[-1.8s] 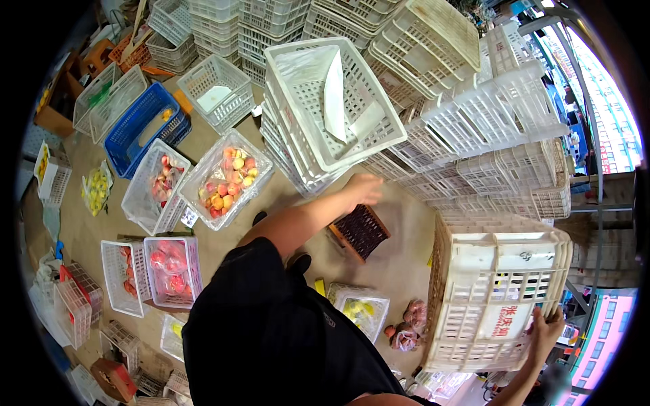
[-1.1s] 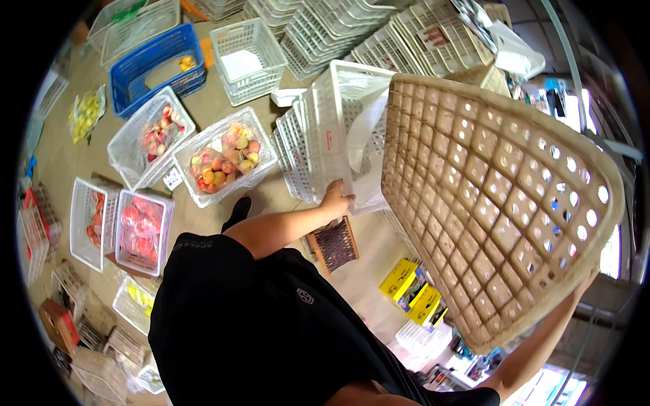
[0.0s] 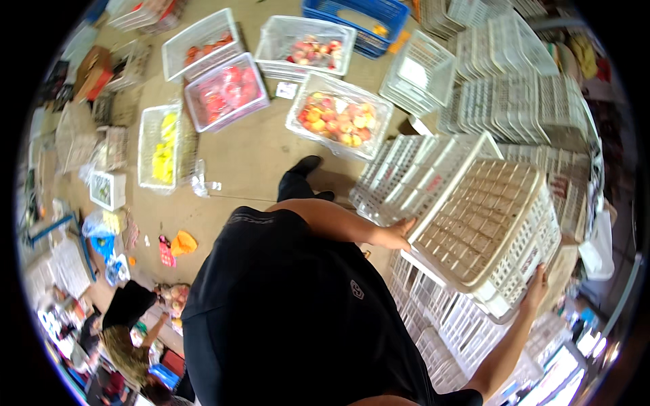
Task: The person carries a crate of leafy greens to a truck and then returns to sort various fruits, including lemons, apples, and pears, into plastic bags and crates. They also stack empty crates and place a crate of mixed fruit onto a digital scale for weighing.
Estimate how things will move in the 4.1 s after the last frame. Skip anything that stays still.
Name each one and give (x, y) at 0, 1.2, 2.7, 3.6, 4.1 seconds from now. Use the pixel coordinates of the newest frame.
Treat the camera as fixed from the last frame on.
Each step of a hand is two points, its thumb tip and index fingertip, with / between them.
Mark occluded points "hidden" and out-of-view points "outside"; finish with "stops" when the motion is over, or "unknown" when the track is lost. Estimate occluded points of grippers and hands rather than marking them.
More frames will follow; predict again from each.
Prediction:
nested beige and white empty crates: (490, 231) (460, 223) hidden hidden hidden
white crate with paper liner: (437, 193) (404, 186) hidden hidden hidden
lavender crate of bagged red fruit: (226, 92) (226, 92) (229, 107) (293, 162) (306, 168)
left hand: (407, 249)/(412, 216) (216, 158)/(216, 157) (186, 215)/(185, 205) (262, 167)/(263, 159) (166, 204)/(160, 191)
right hand: (543, 262)/(538, 261) (315, 205)/(321, 195) (231, 139)/(234, 138) (287, 202)/(290, 195) (230, 212)/(233, 210)

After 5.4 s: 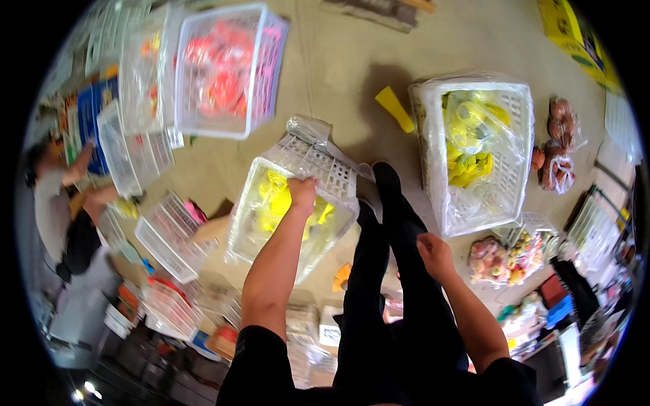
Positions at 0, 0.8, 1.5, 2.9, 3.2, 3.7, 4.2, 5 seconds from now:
white crate of yellow-netted fruit: (291, 208) (329, 102) (314, 93) (311, 81) stops
white crate of yellow-netted fruit and green gourds: (475, 152) (468, 151) (425, 95) (427, 95) (430, 81) stops
plastic bag of yellow-netted fruit: hidden hidden (504, 203) (501, 198) (510, 182) (499, 130) (493, 132) (493, 132)
left hand: (313, 177)/(309, 176) (347, 110)/(327, 78) (327, 157)/(334, 162) (445, 183)/(446, 155) (441, 182)/(445, 154) (441, 186)/(447, 158) (447, 181)/(445, 149) (482, 137)/(469, 113)
right hand: (421, 245)/(421, 239) (481, 222)/(486, 218) (441, 169)/(448, 167) (509, 211)/(508, 209) (519, 204)/(519, 202) (499, 158)/(498, 155) (530, 183)/(533, 176) (524, 159)/(533, 161)

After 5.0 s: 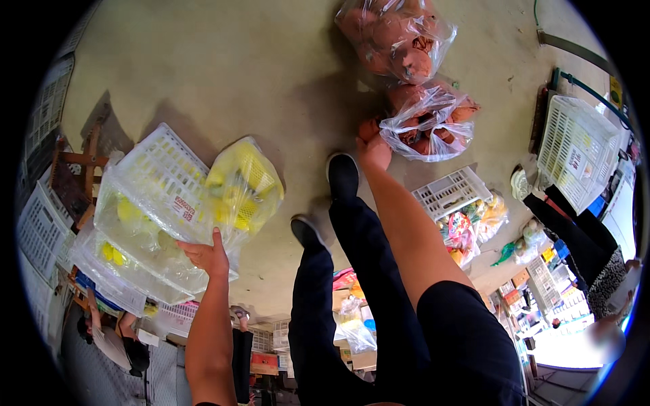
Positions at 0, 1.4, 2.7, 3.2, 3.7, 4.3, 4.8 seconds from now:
single brown paper-wrapped fruit: (370, 130) (442, 34) hidden hidden hidden hidden hidden
clear bag of brown paper-wrapped fruit: (394, 37) (416, 35) (191, 113) (196, 108) stops
white-handled bag of brown paper-wrapped fruit: (429, 121) (429, 121) (429, 121) (429, 121) (419, 118) (428, 114) (309, 85)
left hand: (215, 230)/(177, 242) (408, 8)/(410, 13) (152, 176)/(158, 188) (166, 161)/(170, 171) (178, 173)/(150, 174) (329, 321)/(313, 291) (321, 314)/(309, 288)
right hand: (356, 141)/(381, 128) (436, 36)/(442, 34) (223, 145)/(228, 141) (302, 145)/(310, 123) (410, 125)/(410, 131) (457, 145)/(453, 153) (349, 117)/(334, 114)

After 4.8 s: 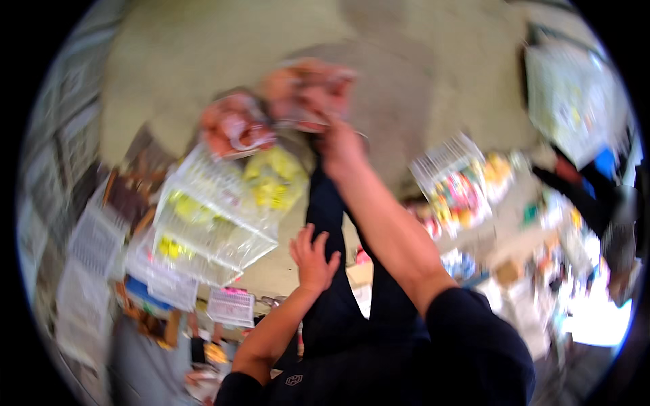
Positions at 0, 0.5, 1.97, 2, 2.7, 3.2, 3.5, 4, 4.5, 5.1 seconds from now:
white-handled bag of brown paper-wrapped fruit: (308, 94) (274, 87) (268, 78) (268, 78) (268, 78) hidden hidden hidden hidden hidden
left hand: (338, 253)/(326, 232) (328, 247)/(315, 223) (445, 300)/(456, 292) (444, 306)/(454, 297) (545, 169)/(544, 158) (485, 249)/(482, 232) (478, 283)/(478, 264) (547, 110)/(532, 88) (588, 110)/(576, 94) (594, 99)/(583, 86)
right hand: (331, 114)/(322, 114) (258, 105)/(259, 106) (424, 251)/(427, 239) (428, 255)/(435, 241) (353, 304)/(344, 292) (269, 278)/(266, 276) (286, 284)/(282, 279) (371, 285)/(368, 280) (457, 264)/(449, 259) (519, 253)/(514, 248)

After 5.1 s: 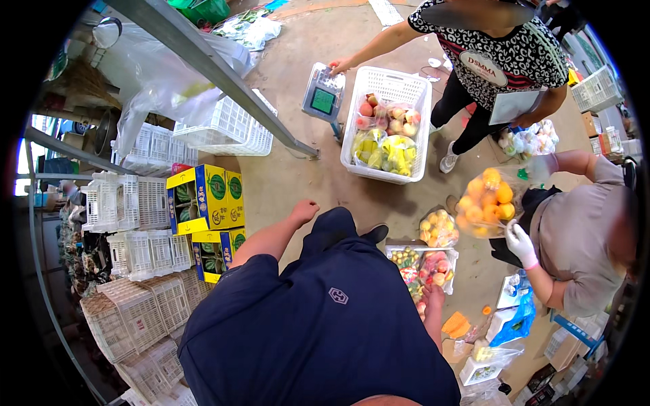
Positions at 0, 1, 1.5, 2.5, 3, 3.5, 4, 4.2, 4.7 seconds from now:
left hand: (318, 208)/(317, 207) (320, 170)/(318, 171) (326, 180)/(323, 181) (333, 190)/(332, 191) (332, 188)/(330, 189) (324, 183)/(324, 184) (331, 176)/(330, 177) (341, 172)/(339, 170) (336, 173)/(334, 168)
right hand: (433, 284)/(431, 284) (399, 264)/(397, 264) (407, 277)/(404, 278) (396, 294)/(393, 297) (399, 290)/(395, 293) (391, 286)/(387, 287) (371, 290)/(367, 289) (370, 289)/(366, 289) (389, 282)/(386, 283)

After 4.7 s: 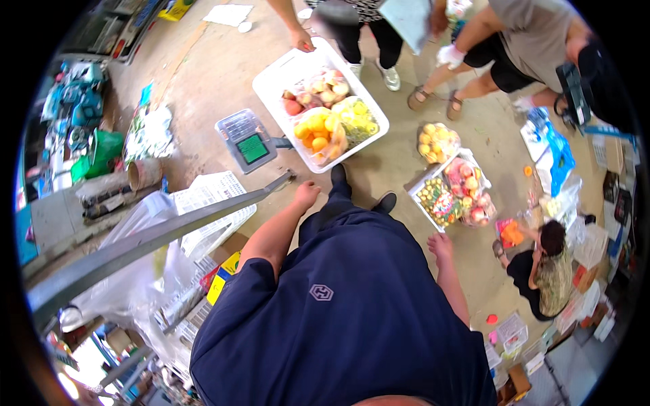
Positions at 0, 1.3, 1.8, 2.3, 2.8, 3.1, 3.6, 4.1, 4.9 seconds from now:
left hand: (318, 189)/(312, 184) (333, 156)/(332, 153) (356, 153)/(354, 153) (358, 152)/(356, 151) (332, 155)/(331, 154) (335, 164)/(337, 161) (336, 176)/(333, 173) (336, 191)/(333, 188) (339, 187)/(336, 184)
right hand: (435, 233)/(433, 233) (414, 262)/(409, 265) (409, 270)/(403, 273) (408, 269)/(403, 270) (399, 268)/(394, 268) (390, 270)/(387, 270) (399, 271)/(402, 270) (429, 255)/(426, 256) (433, 256)/(430, 259)

